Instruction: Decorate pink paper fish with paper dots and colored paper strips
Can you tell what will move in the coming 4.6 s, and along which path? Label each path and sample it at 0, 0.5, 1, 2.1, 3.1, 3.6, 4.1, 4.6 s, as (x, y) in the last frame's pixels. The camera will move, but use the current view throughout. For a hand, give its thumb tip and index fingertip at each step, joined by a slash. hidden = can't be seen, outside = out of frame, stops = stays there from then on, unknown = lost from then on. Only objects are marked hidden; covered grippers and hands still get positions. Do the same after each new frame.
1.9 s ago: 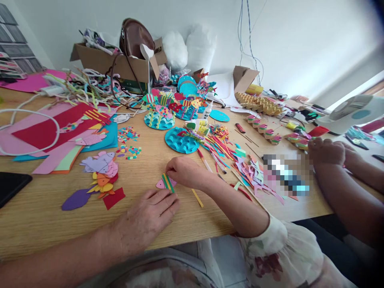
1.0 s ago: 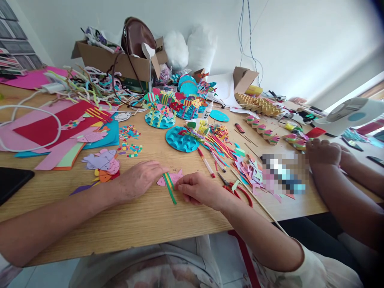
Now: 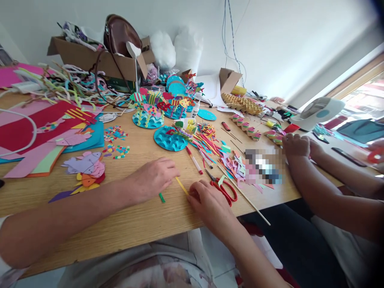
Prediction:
yellow paper strip: (182, 187) (184, 190) (184, 185) (175, 181) (164, 179) stops
left hand: (173, 179)/(178, 180) (179, 179)/(177, 182) (180, 179)/(179, 184) (174, 169)/(165, 174) (163, 169)/(159, 173) (160, 167)/(158, 171) stops
right hand: (191, 197)/(191, 196) (193, 197)/(190, 200) (188, 190)/(184, 191) (185, 188)/(176, 185) (170, 189)/(168, 191) (168, 189)/(166, 192) stops

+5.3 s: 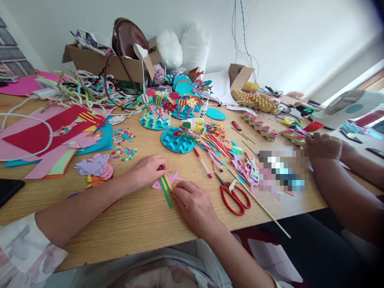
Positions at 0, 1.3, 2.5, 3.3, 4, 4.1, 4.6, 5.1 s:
left hand: (165, 171)/(164, 174) (165, 171)/(164, 174) (164, 169)/(164, 173) (166, 206)/(174, 202) (166, 206)/(175, 202) (166, 206)/(175, 202) (165, 208)/(175, 204) (164, 210)/(174, 205)
right hand: (174, 195)/(171, 196) (174, 195)/(171, 196) (175, 204)/(170, 204) (174, 174)/(167, 178) (171, 174)/(165, 178) (171, 174)/(165, 179) (172, 176)/(166, 181) (172, 177)/(166, 182)

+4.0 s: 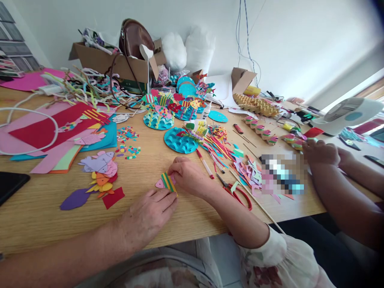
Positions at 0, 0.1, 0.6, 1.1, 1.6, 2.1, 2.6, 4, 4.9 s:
left hand: (169, 205)/(178, 201) (169, 205)/(178, 202) (168, 207)/(177, 204) (167, 209)/(177, 205) (159, 195)/(177, 191) (159, 174)/(172, 174) (159, 174)/(171, 171) (163, 170)/(162, 176) (164, 189)/(170, 193)
right hand: (175, 174)/(168, 177) (174, 174)/(168, 178) (175, 176)/(169, 181) (175, 177)/(169, 182) (182, 173)/(175, 177) (175, 180)/(171, 185) (179, 189)/(178, 196) (204, 209)/(204, 214) (177, 208)/(177, 209)

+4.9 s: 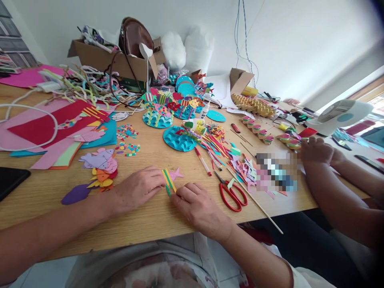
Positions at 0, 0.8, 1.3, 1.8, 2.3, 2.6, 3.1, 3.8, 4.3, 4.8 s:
green paper strip: (169, 192) (169, 191) (170, 191) (178, 186) (182, 186) (182, 184) (181, 181) (178, 177) (173, 175) (172, 175)
left hand: (163, 185)/(169, 188) (160, 184)/(169, 184) (160, 186)/(169, 185) (158, 188)/(168, 187) (157, 188)/(167, 187) (155, 190)/(166, 191) (176, 175)/(167, 188) (180, 170)/(173, 173) (173, 167)/(170, 171) (171, 168)/(169, 171)
right hand: (175, 203)/(176, 204) (176, 194)/(174, 198) (177, 195)/(175, 199) (182, 188)/(179, 193) (191, 190)/(188, 195) (191, 188)/(189, 192) (191, 192)/(185, 192) (181, 183)/(182, 186) (177, 183)/(178, 186) (176, 183)/(177, 185)

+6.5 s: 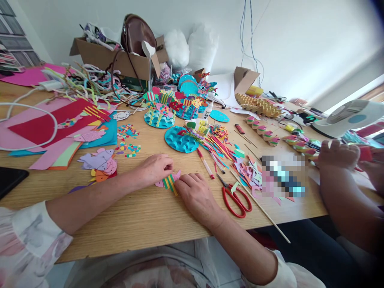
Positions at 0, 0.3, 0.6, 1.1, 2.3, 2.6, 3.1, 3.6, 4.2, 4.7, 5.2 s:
left hand: (174, 170)/(169, 173) (173, 170)/(169, 173) (173, 169)/(169, 173) (173, 170)/(170, 172) (167, 190)/(175, 187) (165, 193)/(173, 190) (165, 195)/(172, 192) (164, 195)/(173, 191) (163, 189)/(170, 189) (163, 179)/(170, 178) (162, 178)/(174, 177)
right hand: (176, 188)/(178, 190) (176, 188)/(178, 190) (176, 187)/(177, 189) (177, 187)/(178, 190) (182, 174)/(177, 180) (177, 174)/(173, 180) (175, 173)/(173, 180) (175, 173)/(172, 180) (179, 173)/(175, 180) (175, 176)/(174, 185) (178, 180)/(178, 190)

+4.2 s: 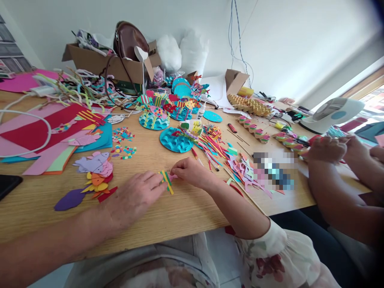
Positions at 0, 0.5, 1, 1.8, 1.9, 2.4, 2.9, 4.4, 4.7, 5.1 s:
left hand: (158, 188)/(165, 188) (159, 179)/(166, 178) (158, 178)/(169, 177) (162, 193)/(170, 189) (162, 193)/(170, 190) (158, 181)/(164, 182) (158, 180)/(167, 182) (164, 186)/(179, 183) (161, 186)/(179, 184) (161, 183)/(177, 182)
right hand: (174, 172)/(171, 179) (170, 176)/(170, 184) (173, 179)/(174, 189) (170, 174)/(169, 182) (170, 171)/(167, 178) (172, 173)/(169, 181) (172, 178)/(175, 188) (233, 162)/(229, 165) (222, 150)/(221, 151) (213, 147)/(214, 145)

